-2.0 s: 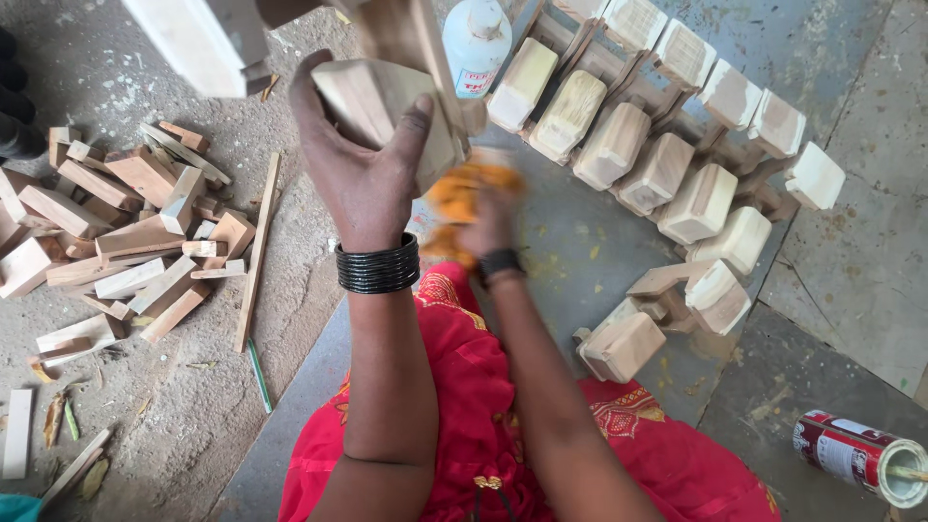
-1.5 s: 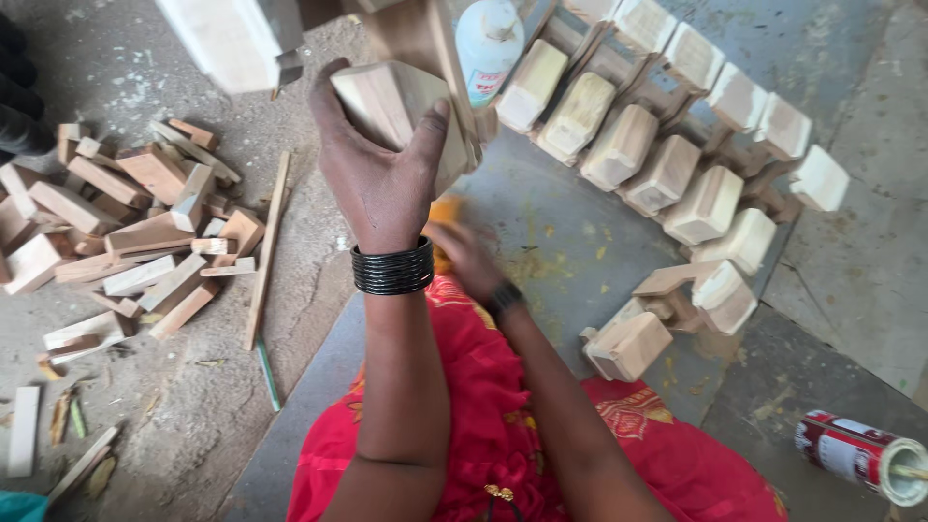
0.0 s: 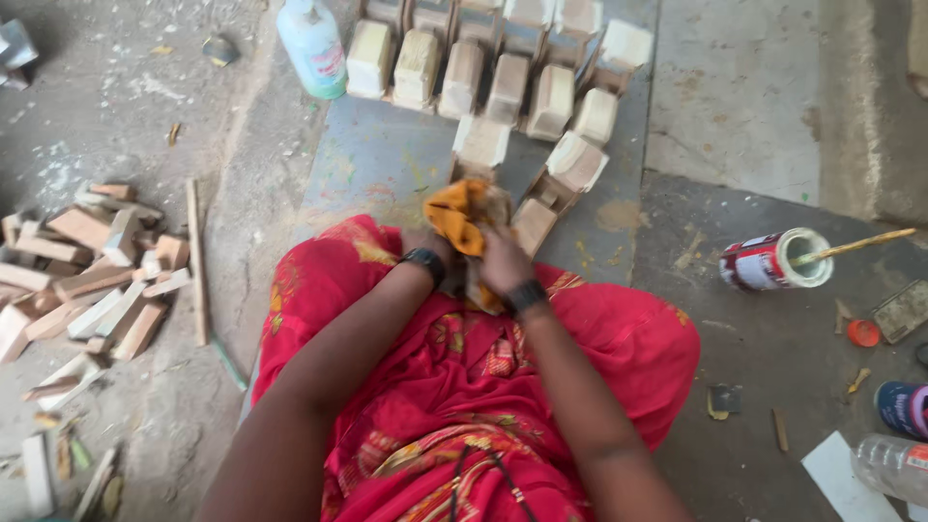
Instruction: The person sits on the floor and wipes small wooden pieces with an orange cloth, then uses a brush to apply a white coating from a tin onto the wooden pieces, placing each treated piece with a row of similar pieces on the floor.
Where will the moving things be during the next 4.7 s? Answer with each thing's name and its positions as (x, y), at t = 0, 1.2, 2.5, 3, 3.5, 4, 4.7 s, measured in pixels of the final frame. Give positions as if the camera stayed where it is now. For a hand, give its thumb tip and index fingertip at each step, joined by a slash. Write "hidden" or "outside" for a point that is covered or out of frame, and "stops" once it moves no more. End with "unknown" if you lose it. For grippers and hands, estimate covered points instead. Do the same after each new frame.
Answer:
orange cloth: (464, 220) (304, 158) (511, 194) (543, 264) (536, 225) (498, 196) (478, 224)
wooden toy vehicle: (476, 167) (477, 194) (486, 160) (487, 180) (468, 182) (460, 166) (421, 144)
left hand: (463, 255)/(455, 230) (376, 152)/(354, 130) (468, 258)/(448, 189) (483, 258)/(489, 182) (468, 176)/(475, 153) (430, 147)/(459, 139) (389, 134)/(407, 120)
right hand: (472, 255)/(479, 223) (504, 249)/(502, 231) (498, 237)/(499, 179) (530, 284)/(551, 250) (534, 212)/(540, 194) (493, 192)/(501, 172) (478, 253)/(472, 195)

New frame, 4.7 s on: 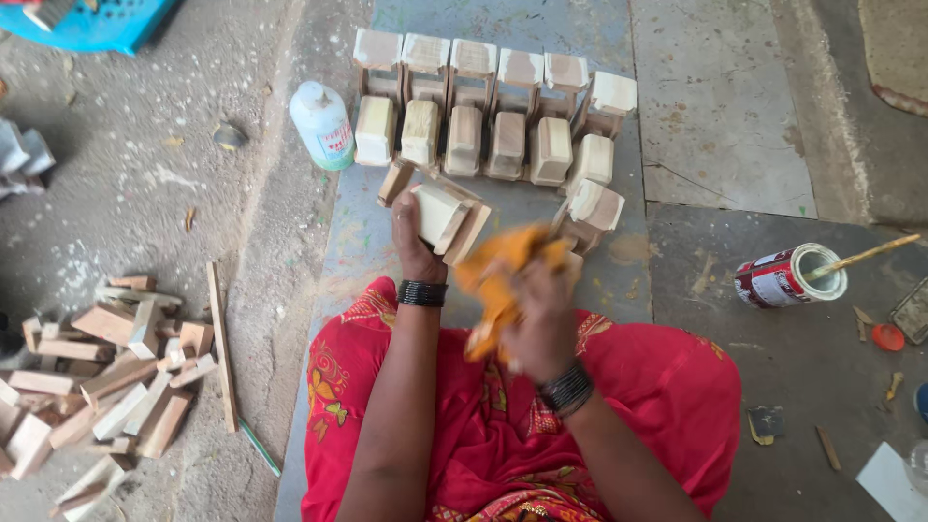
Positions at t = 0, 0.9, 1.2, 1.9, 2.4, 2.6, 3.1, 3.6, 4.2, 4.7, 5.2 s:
orange cloth: (505, 283) (573, 295) (519, 216) (559, 269) (576, 273) (629, 285) (594, 199) (642, 203) (649, 206) (852, 245) (757, 273)
wooden toy vehicle: (438, 212) (483, 232) (471, 236) (473, 233) (473, 227) (485, 233) stops
left hand: (405, 205)/(419, 189) (506, 299)/(507, 240) (498, 319)/(507, 262) (499, 309)/(504, 271) (487, 307)/(494, 270) (546, 301)/(540, 264) (550, 314)/(562, 294) (522, 256)/(530, 232) (517, 238)/(537, 217) (520, 244)/(533, 215) (544, 291)/(549, 252)
right hand: (506, 311)/(497, 257) (574, 298)/(578, 260) (518, 244)/(510, 193) (542, 288)/(563, 248) (579, 263)/(594, 245) (628, 272)/(641, 264) (584, 194)/(596, 189) (625, 216)/(641, 191) (641, 220)/(667, 200) (861, 258)/(887, 230) (797, 270)/(820, 250)

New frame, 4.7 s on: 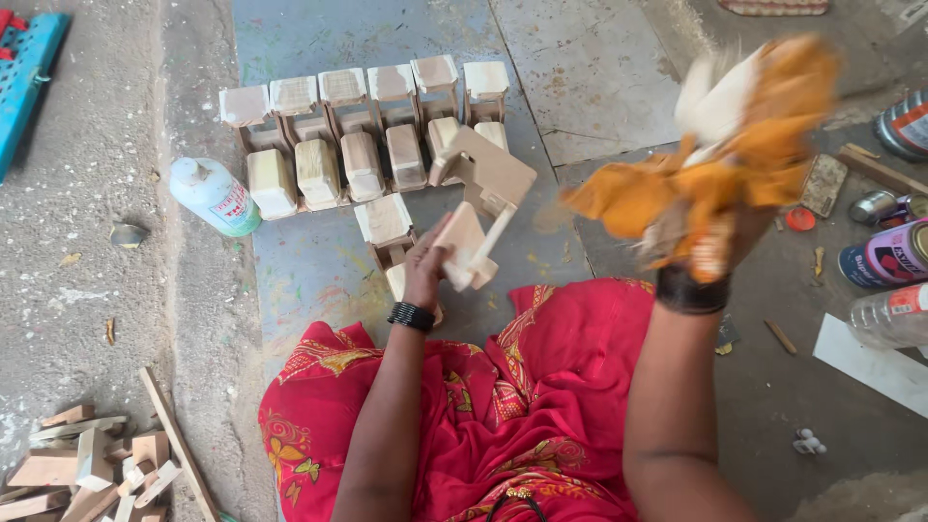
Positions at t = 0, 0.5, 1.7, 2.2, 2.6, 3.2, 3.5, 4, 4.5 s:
orange cloth: (718, 160) (659, 208) (424, 297) (499, 267) (574, 211) (556, 233) (488, 297) (540, 203) (566, 217)
wooden toy vehicle: (393, 249) (393, 249) (325, 254) (298, 255) (310, 267) stops
wooden toy vehicle: (478, 206) (477, 221) (381, 246) (359, 250) stops
wooden toy vehicle: (487, 109) (487, 109) (487, 109) (487, 109) (484, 112) (489, 217) (495, 213) (481, 214) (480, 216)
left hand: (446, 251)/(450, 218) (486, 286)/(478, 248) (352, 289)/(308, 265) (353, 258)/(339, 251) (513, 178)/(492, 148) (493, 298)/(487, 255) (459, 346)/(442, 290) (519, 292)/(526, 265) (497, 271)/(498, 272)
right hand: (727, 170)/(741, 137) (689, 195)/(704, 171) (388, 290)/(391, 287) (486, 250)/(488, 232) (580, 186)/(583, 179) (559, 206)/(572, 195) (473, 305)/(477, 267) (539, 182)/(553, 146) (562, 175)/(568, 167)

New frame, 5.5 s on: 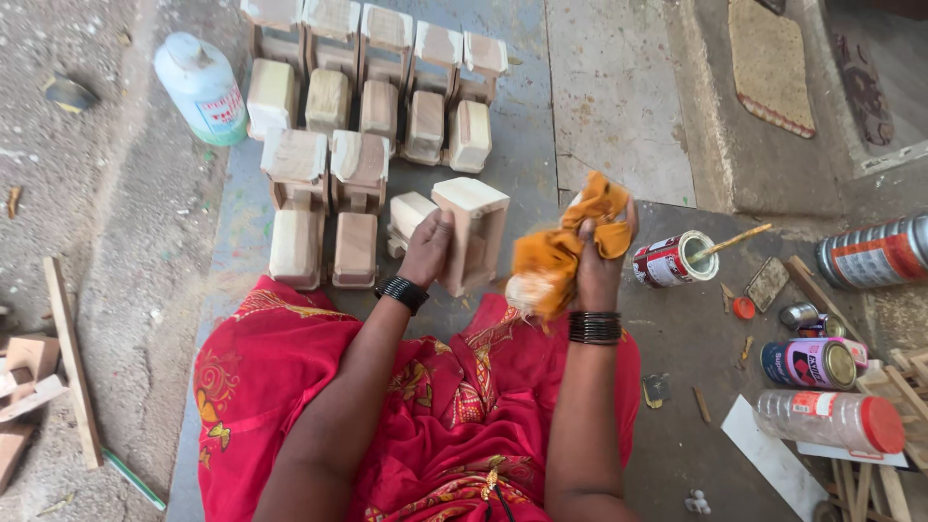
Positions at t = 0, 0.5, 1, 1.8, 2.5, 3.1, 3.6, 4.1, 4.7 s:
orange cloth: (566, 249) (494, 300) (430, 331) (481, 296) (454, 280) (495, 268) (490, 270) (497, 221) (469, 268)
wooden toy vehicle: (452, 232) (453, 234) (441, 228) (468, 248) (392, 200) (377, 201) stops
wooden toy vehicle: (476, 101) (476, 101) (476, 101) (476, 101) (476, 101) (476, 101) (481, 121) (470, 261) (492, 232)
left hand: (449, 214)/(465, 214) (414, 200)/(436, 207) (394, 198)/(421, 208) (450, 279)/(457, 251) (388, 247)/(377, 206) (403, 225)/(390, 188) (459, 185)/(451, 147) (455, 317)/(447, 279) (472, 301)/(456, 275)
right hand: (588, 224)/(601, 204) (507, 289)/(501, 255) (447, 332)/(440, 290) (498, 255)/(494, 248) (467, 248)/(469, 236) (514, 247)/(516, 236) (512, 251)/(517, 239) (474, 234)/(499, 200) (463, 263)/(464, 232)

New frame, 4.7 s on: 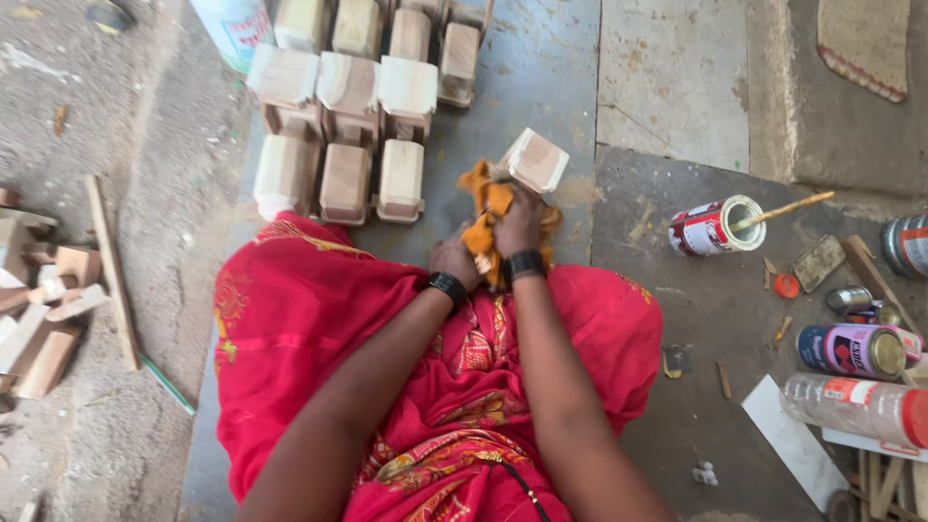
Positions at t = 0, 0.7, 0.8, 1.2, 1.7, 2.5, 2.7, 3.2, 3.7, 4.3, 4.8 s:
orange cloth: (496, 220) (560, 234) (535, 231) (524, 221) (523, 218) (556, 230) (566, 167) (492, 210) (503, 220) (508, 281) (508, 306)
wooden toy vehicle: (522, 181) (490, 174) (488, 176) (491, 178) (498, 175) (482, 151) (486, 158) (508, 148) (478, 142) (508, 148) (500, 142)
left hand: (496, 254)/(483, 227) (477, 204)/(462, 198) (471, 204)/(461, 206) (475, 225)/(454, 200) (482, 227)/(470, 188) (419, 163)/(457, 166) (428, 173)/(459, 173) (451, 183)/(475, 176) (469, 189)/(491, 183) (489, 194)/(504, 179) (487, 189)/(499, 170)
right hand: (490, 214)/(494, 182) (585, 220)/(599, 210) (543, 217)/(560, 212) (542, 196)/(549, 184) (532, 195)/(537, 179) (570, 221)/(586, 209) (554, 189)/(578, 157) (499, 266)/(514, 209) (501, 279)/(515, 220) (513, 308)/(518, 280) (520, 317)/(530, 272)

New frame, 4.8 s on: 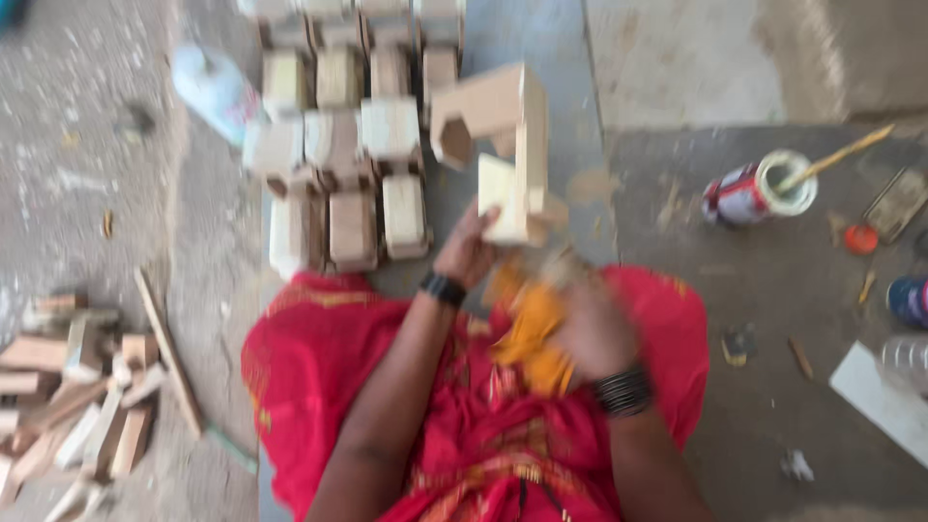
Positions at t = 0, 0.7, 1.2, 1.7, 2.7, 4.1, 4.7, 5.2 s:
orange cloth: (534, 322) (577, 246) (541, 248) (531, 257) (620, 226) (697, 160) (570, 232) (610, 104)
wooden toy vehicle: (499, 154) (498, 165) (464, 169) (455, 179) stops
wooden toy vehicle: (441, 51) (441, 51) (441, 51) (445, 40) (591, 145) stops
wooden toy vehicle: (389, 49) (389, 49) (389, 49) (389, 49) (374, 47) (537, 148) (546, 141) (546, 141)
left hand: (491, 207)/(503, 183) (487, 239)/(489, 191) (469, 230)/(457, 203) (466, 102)/(440, 68) (405, 92)/(371, 59) (547, 221)/(520, 177) (504, 292)/(510, 264) (501, 295)/(503, 276)
right hand: (548, 331)/(549, 284) (594, 251)/(600, 211) (565, 241)/(567, 209) (552, 244)/(554, 214) (644, 219)/(651, 203) (628, 199)/(671, 170) (587, 216)/(580, 180) (646, 153)/(663, 122)

